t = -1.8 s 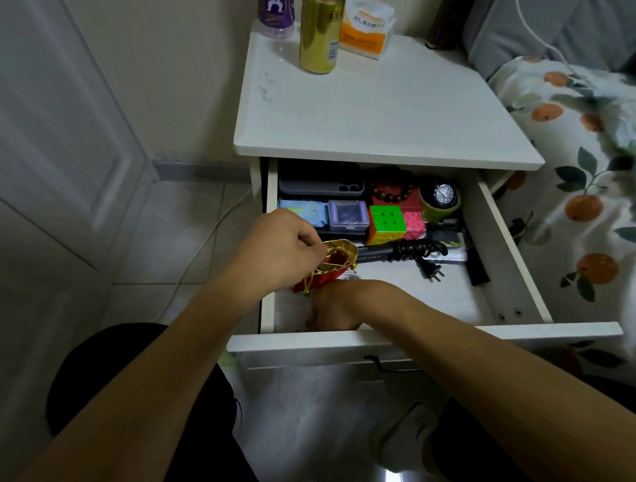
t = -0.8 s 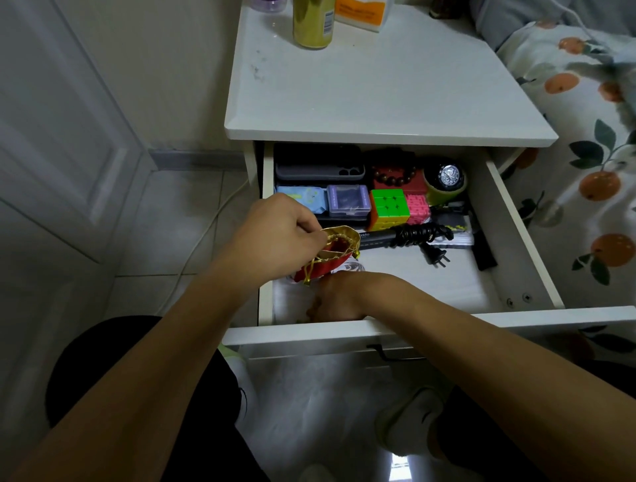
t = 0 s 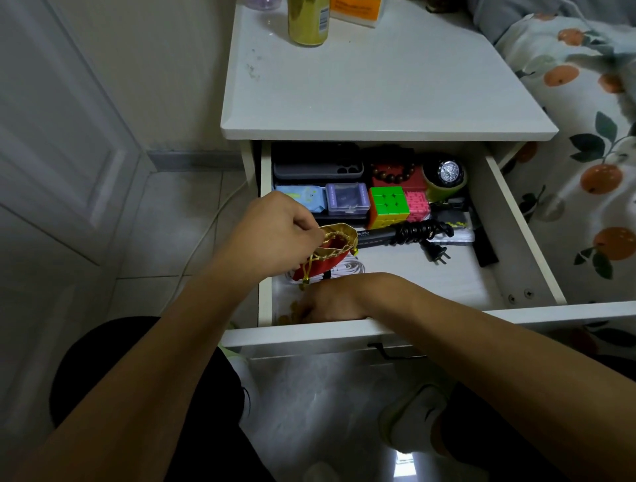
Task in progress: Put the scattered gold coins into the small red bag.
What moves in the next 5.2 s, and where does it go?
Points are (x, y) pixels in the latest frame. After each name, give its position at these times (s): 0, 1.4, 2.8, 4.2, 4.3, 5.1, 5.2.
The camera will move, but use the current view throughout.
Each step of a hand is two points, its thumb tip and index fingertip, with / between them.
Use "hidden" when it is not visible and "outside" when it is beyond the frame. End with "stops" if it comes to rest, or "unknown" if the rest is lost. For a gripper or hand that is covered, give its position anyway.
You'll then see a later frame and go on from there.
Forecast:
small red drawstring bag with gold trim: (327, 252) (322, 250) (317, 251) (327, 266) (329, 268) (317, 251) (320, 251)
left hand: (319, 227)/(323, 241) (311, 227)/(315, 241) (307, 225)/(311, 239) (323, 237)/(329, 252) (329, 236)/(335, 252) (303, 233)/(308, 245) (305, 232)/(309, 245)
right hand: (299, 316)/(300, 320) (293, 312)/(298, 314) (295, 321)/(296, 324) (366, 226)/(344, 231) (362, 227)/(342, 232) (356, 282)/(354, 286) (353, 299)/(345, 295)

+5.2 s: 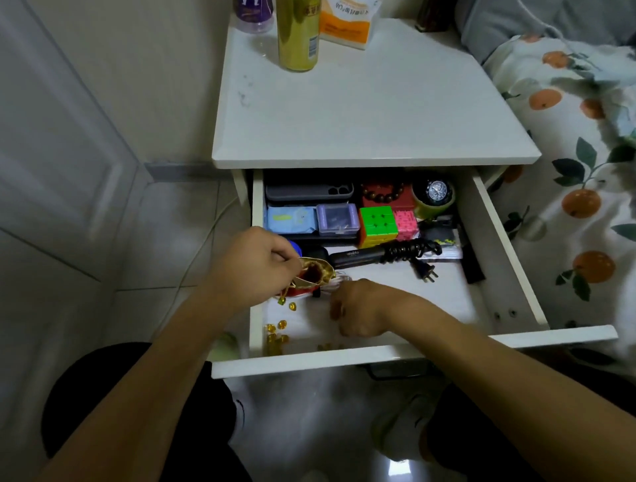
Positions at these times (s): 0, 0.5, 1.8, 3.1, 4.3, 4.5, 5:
small red drawstring bag with gold trim: (309, 276) (316, 272) (307, 274) (307, 275) (321, 302) (319, 303) (321, 297)
handful of small gold coins: (275, 337) (275, 337) hidden (313, 327) hidden hidden hidden
left hand: (295, 259)/(298, 271) (306, 253)/(311, 262) (299, 254)/(299, 264) (297, 256)/(296, 267) (322, 274)/(327, 284) (319, 274)/(326, 284) (317, 272)/(322, 281)
right hand: (342, 320)/(335, 315) (322, 348)/(328, 355) (292, 343)/(270, 330) (293, 330)/(291, 332) (349, 268)/(337, 276) (350, 272)/(334, 276) (356, 262)/(341, 263)

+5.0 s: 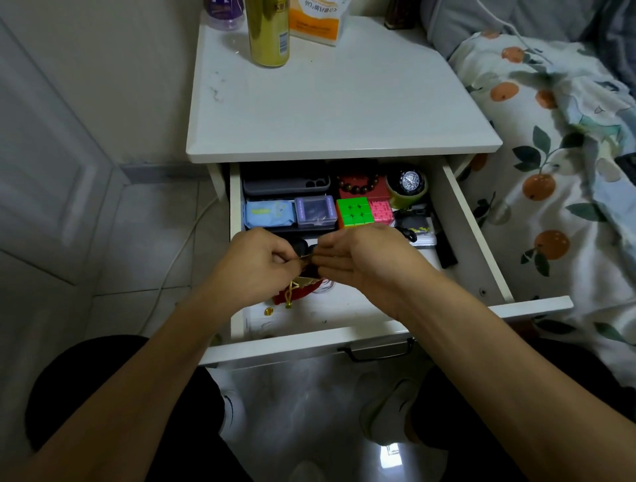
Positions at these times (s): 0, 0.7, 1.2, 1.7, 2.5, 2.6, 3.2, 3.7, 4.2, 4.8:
small red drawstring bag with gold trim: (300, 285) (272, 264) (274, 267) (281, 265) (281, 266) (281, 267) (281, 273) (295, 291) (275, 273) (264, 251)
left hand: (295, 261)/(301, 270) (259, 249)/(264, 257) (264, 252)/(267, 261) (268, 249)/(274, 259) (268, 250)/(271, 260) (268, 250)/(272, 260) (268, 256)/(274, 266) (294, 259)/(297, 272) (263, 250)/(269, 259) (254, 233)/(258, 240)
right hand: (331, 249)/(318, 251) (270, 325)/(254, 336) (261, 333)/(253, 336) (255, 334)/(250, 341) (271, 331)/(268, 338) (274, 329)/(274, 337) (308, 303)/(295, 306) (314, 260)/(300, 255) (321, 270)/(303, 278) (293, 313)/(260, 289)

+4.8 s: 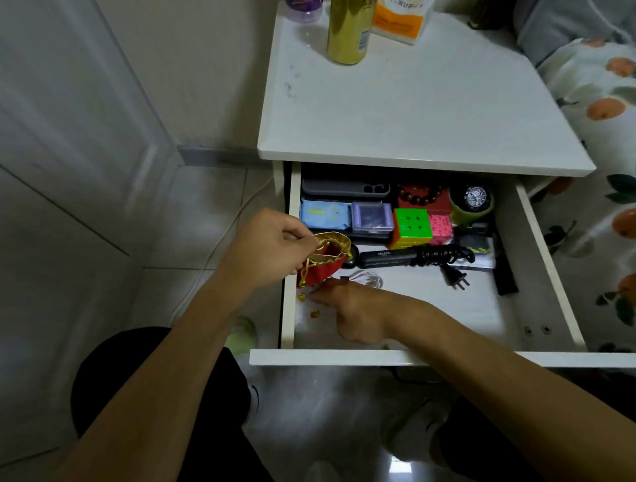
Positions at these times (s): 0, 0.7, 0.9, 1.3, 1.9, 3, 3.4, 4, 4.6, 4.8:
small red drawstring bag with gold trim: (324, 257) (329, 258) (330, 258) (331, 260) (365, 261) (356, 257) (341, 258) (327, 256) stops
left hand: (315, 237)/(320, 246) (316, 238)/(321, 246) (316, 238)/(322, 246) (319, 239)/(324, 248) (352, 239)/(359, 249) (345, 236)/(350, 244) (330, 237)/(334, 245) (315, 237)/(320, 244) stops
right hand: (340, 321)/(308, 291) (327, 334)/(300, 325) (317, 324)/(295, 311) (317, 339)/(298, 346) (378, 338)/(372, 339) (335, 338)/(345, 343) (322, 334)/(306, 339) (305, 319)/(296, 301) (313, 337)/(299, 337) (312, 335)/(297, 335)

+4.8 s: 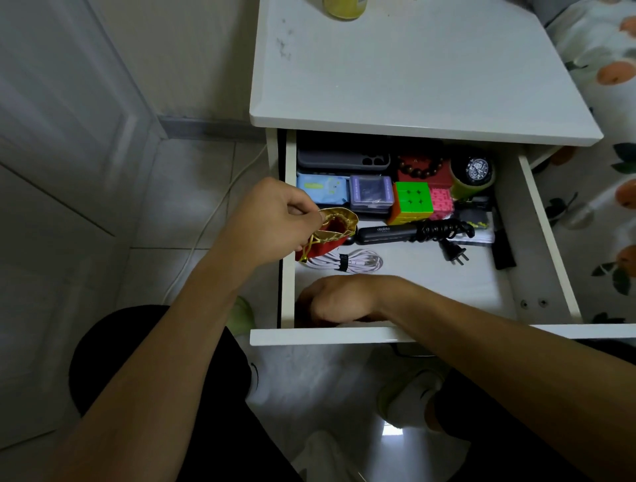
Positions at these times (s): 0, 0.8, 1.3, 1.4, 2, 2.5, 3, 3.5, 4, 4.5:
small red drawstring bag with gold trim: (330, 233) (329, 233) (328, 233) (329, 232) (335, 233) (333, 235) (335, 237) (348, 245) (349, 253) (354, 256)
left hand: (318, 212)/(323, 221) (318, 212)/(323, 221) (316, 212)/(322, 221) (317, 212)/(323, 220) (323, 211)/(329, 221) (322, 215)/(328, 224) (325, 216)/(328, 226) (340, 221)/(349, 233) (342, 229)/(349, 241) (349, 233)/(357, 245)
right hand: (312, 311)/(296, 312) (306, 307)/(295, 308) (307, 313)/(296, 316) (308, 314)/(296, 320) (316, 309)/(298, 316) (300, 308)/(296, 322) (301, 318)/(318, 329) (328, 317)/(332, 321) (362, 312)/(347, 317) (394, 255)/(379, 255)

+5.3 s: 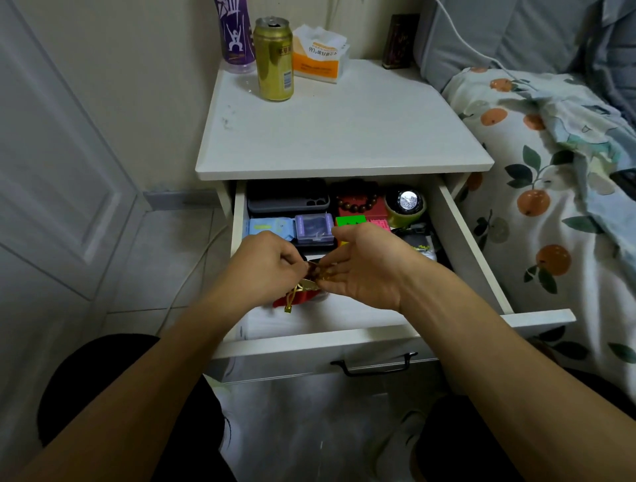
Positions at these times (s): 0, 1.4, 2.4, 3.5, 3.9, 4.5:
small red drawstring bag with gold trim: (299, 288) (258, 272) (261, 275) (256, 274) (259, 275) (279, 281)
left hand: (302, 261)/(307, 271) (245, 252)/(247, 263) (248, 255)/(251, 266) (245, 254)/(246, 264) (249, 256)/(249, 266) (270, 265)/(276, 271)
right hand: (327, 234)/(315, 268) (264, 336)/(252, 342) (273, 343)/(259, 355) (256, 345)/(253, 349) (263, 342)/(248, 353) (306, 339)/(296, 347)

